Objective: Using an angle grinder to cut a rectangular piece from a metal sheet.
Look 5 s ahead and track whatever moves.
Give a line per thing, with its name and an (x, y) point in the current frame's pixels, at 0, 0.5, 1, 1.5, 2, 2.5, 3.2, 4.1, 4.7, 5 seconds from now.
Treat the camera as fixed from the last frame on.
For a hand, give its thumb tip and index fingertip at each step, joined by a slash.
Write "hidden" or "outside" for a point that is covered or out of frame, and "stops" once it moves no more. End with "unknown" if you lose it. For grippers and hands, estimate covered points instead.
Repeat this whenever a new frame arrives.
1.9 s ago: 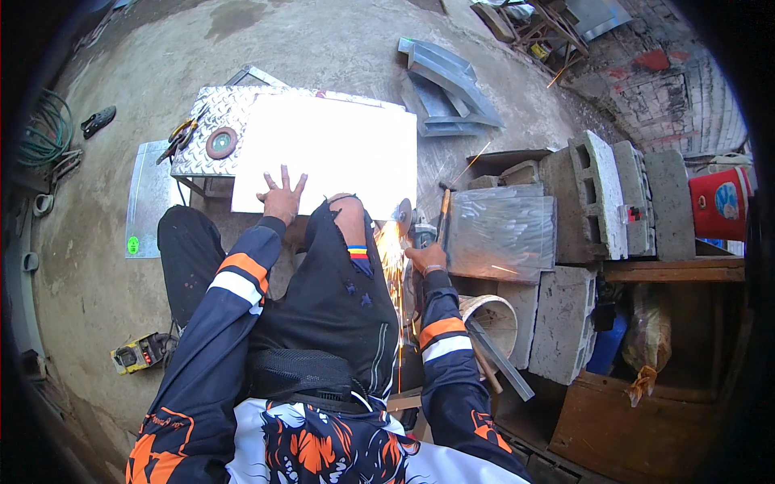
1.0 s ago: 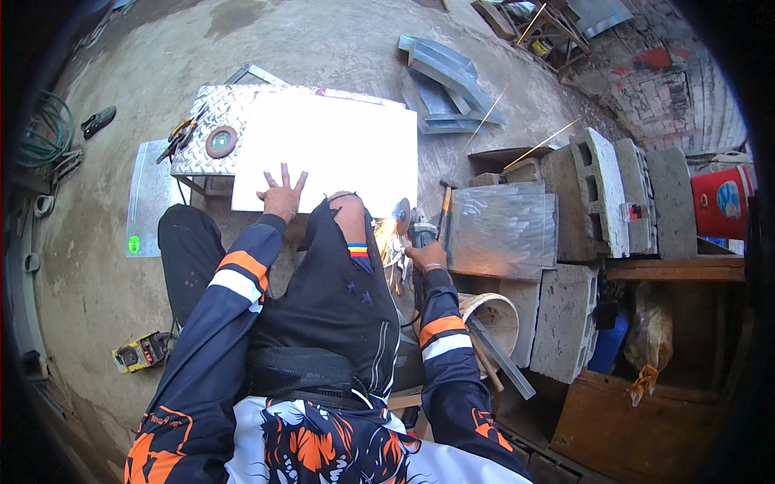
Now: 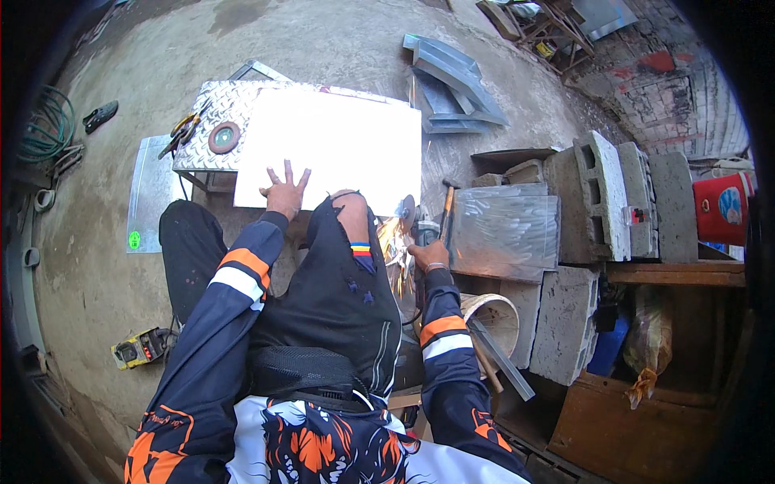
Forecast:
angle grinder: (425, 232) (440, 232) (445, 278) (439, 291) (441, 299) (439, 298) (434, 299) (425, 279) (397, 249) (391, 245)
large shiny metal sheet: (331, 151) (331, 151) (330, 148) (323, 149) (350, 159) (350, 152) (362, 142) (350, 140) (358, 137) (358, 136)
left hand: (291, 194)/(307, 168) (291, 195)/(304, 169) (289, 188)/(271, 192) (267, 195)/(273, 200) (273, 170)/(281, 178) (308, 198)/(312, 201) (333, 206)/(332, 201) (249, 162)/(253, 167) (315, 213)/(318, 215) (313, 214)/(317, 215)
right hand: (411, 248)/(431, 250) (424, 244)/(443, 246) (430, 286)/(441, 287) (424, 296)/(434, 296) (427, 307)/(434, 307) (424, 305)/(428, 306) (420, 308)/(428, 307) (411, 290)/(422, 291) (387, 269)/(408, 256) (382, 268)/(403, 253)

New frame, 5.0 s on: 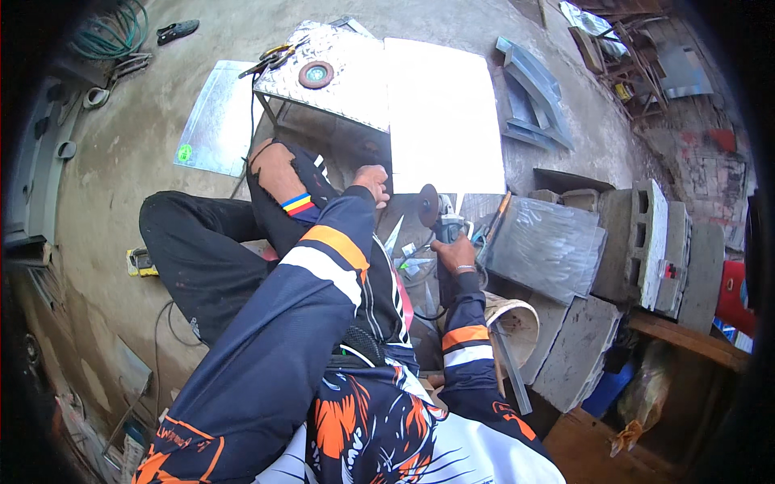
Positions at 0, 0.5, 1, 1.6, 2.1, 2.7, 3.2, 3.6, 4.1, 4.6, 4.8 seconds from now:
angle grinder: (449, 226) (425, 213) (444, 222) (444, 221) (445, 218) (445, 221) (448, 223) (445, 222) (442, 218) stops
large shiny metal sheet: (444, 116) (414, 101) (445, 120) (445, 120) (443, 118) (444, 115) (447, 117) (444, 115) (439, 112) (438, 111) (445, 115)
left hand: (385, 173)/(387, 176) (382, 183)/(383, 183) (399, 192)/(400, 191) (402, 185)/(401, 182) (404, 183)/(404, 182) (402, 187)/(404, 184) (404, 186)/(409, 180) (404, 201)/(410, 185) (400, 193)/(409, 185) (390, 207)/(406, 191) (402, 205)/(414, 192)

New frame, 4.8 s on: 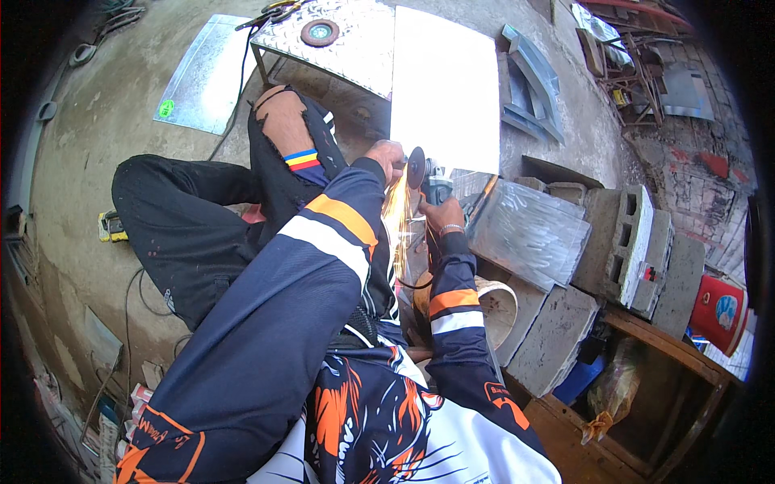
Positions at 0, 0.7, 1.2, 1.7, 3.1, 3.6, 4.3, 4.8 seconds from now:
left hand: (393, 174)/(406, 161) (391, 169)/(397, 163) (409, 170)/(410, 156) (394, 179)/(407, 162) (392, 174)/(400, 163) (399, 152)/(401, 150) (408, 169)/(417, 162) (385, 168)/(396, 160)

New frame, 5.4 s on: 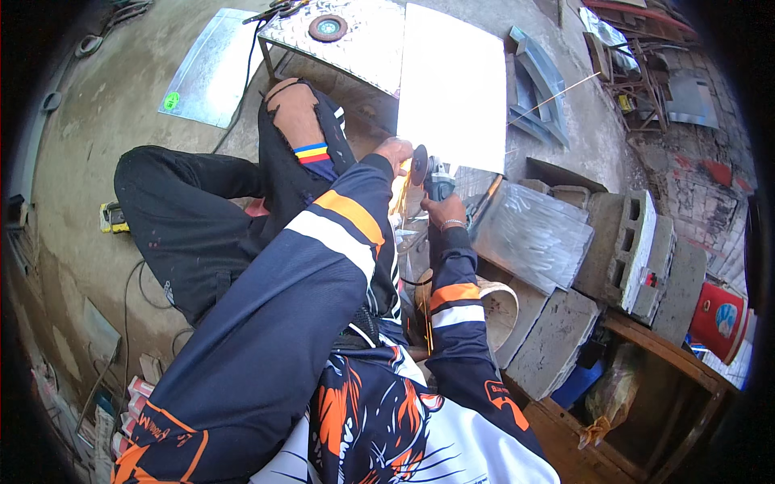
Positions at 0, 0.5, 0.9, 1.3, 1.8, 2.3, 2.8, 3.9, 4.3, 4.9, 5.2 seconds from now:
angle grinder: (440, 185) (441, 182) (440, 183) (438, 181) (444, 181) (438, 176) (433, 175) (444, 183) (443, 166) (446, 184) (430, 174)
large shiny metal sheet: (453, 87) (452, 86) (453, 89) (450, 85) (457, 91) (449, 83) (444, 80) (460, 91) (451, 84) (459, 92) (438, 74)
left hand: (395, 170)/(408, 160) (393, 170)/(410, 159) (401, 167)/(409, 157) (408, 159)/(411, 155) (400, 168)/(414, 161) (403, 154)/(405, 151) (400, 165)/(405, 154) (410, 166)/(414, 156) (412, 156)/(416, 155) (395, 162)/(393, 162) (386, 152)/(383, 156)
right hand: (425, 204)/(445, 206) (425, 199)/(446, 202) (426, 201)/(445, 206) (423, 199)/(443, 202) (429, 201)/(449, 204) (421, 193)/(442, 197) (420, 194)/(440, 198) (425, 197)/(446, 201) (424, 183)/(447, 188) (431, 201)/(451, 203) (424, 197)/(445, 200)

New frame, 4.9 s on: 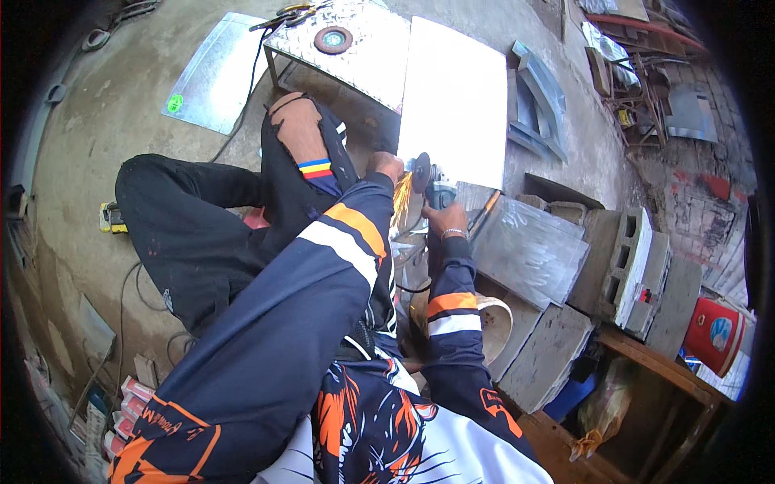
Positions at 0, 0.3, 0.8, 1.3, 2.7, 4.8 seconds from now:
angle grinder: (441, 195) (424, 184) (457, 218) (435, 196) (439, 192) (430, 180)
large shiny metal sheet: (455, 102) (434, 83) (479, 127) (451, 104) (453, 106) (440, 89)
left hand: (389, 172)/(388, 171) (381, 161)/(378, 165) (400, 175)/(394, 175) (391, 164)/(384, 168) (373, 166)/(372, 167) (385, 163)/(381, 166)

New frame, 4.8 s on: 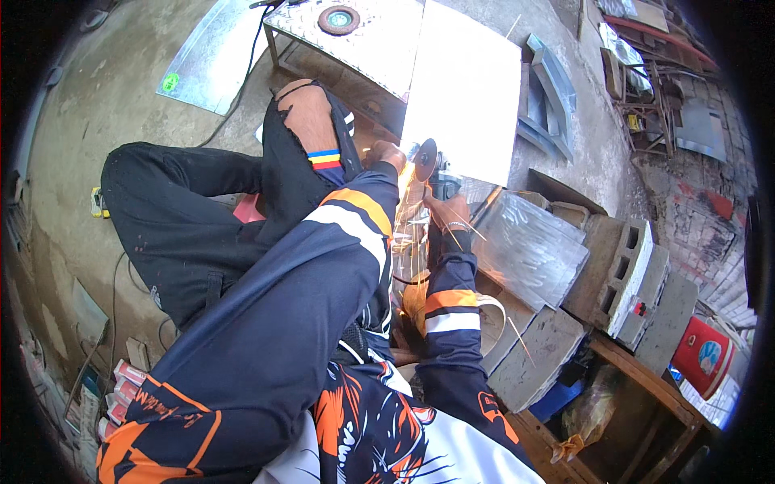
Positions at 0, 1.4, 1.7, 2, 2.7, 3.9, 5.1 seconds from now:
angle grinder: (444, 184) (449, 194) (445, 190) (446, 192) (450, 194) (449, 192) (469, 268)
large shiny metal sheet: (464, 93) (473, 103) (469, 98) (470, 99) (475, 105) (455, 82) (494, 132)
small rectangular metal offcut: hidden hidden hidden hidden hidden (399, 141) (438, 171)
left hand: (400, 160)/(395, 162) (405, 164)/(393, 161) (402, 165)/(388, 160) (404, 163)/(391, 160) (406, 165)/(394, 159) (402, 159)/(392, 156) (421, 162)/(412, 154)
right hand: (434, 205)/(453, 213) (433, 209)/(452, 215) (429, 205)/(449, 211) (430, 207)/(450, 211) (433, 208)/(453, 213) (443, 213)/(462, 216) (449, 264)/(451, 267)

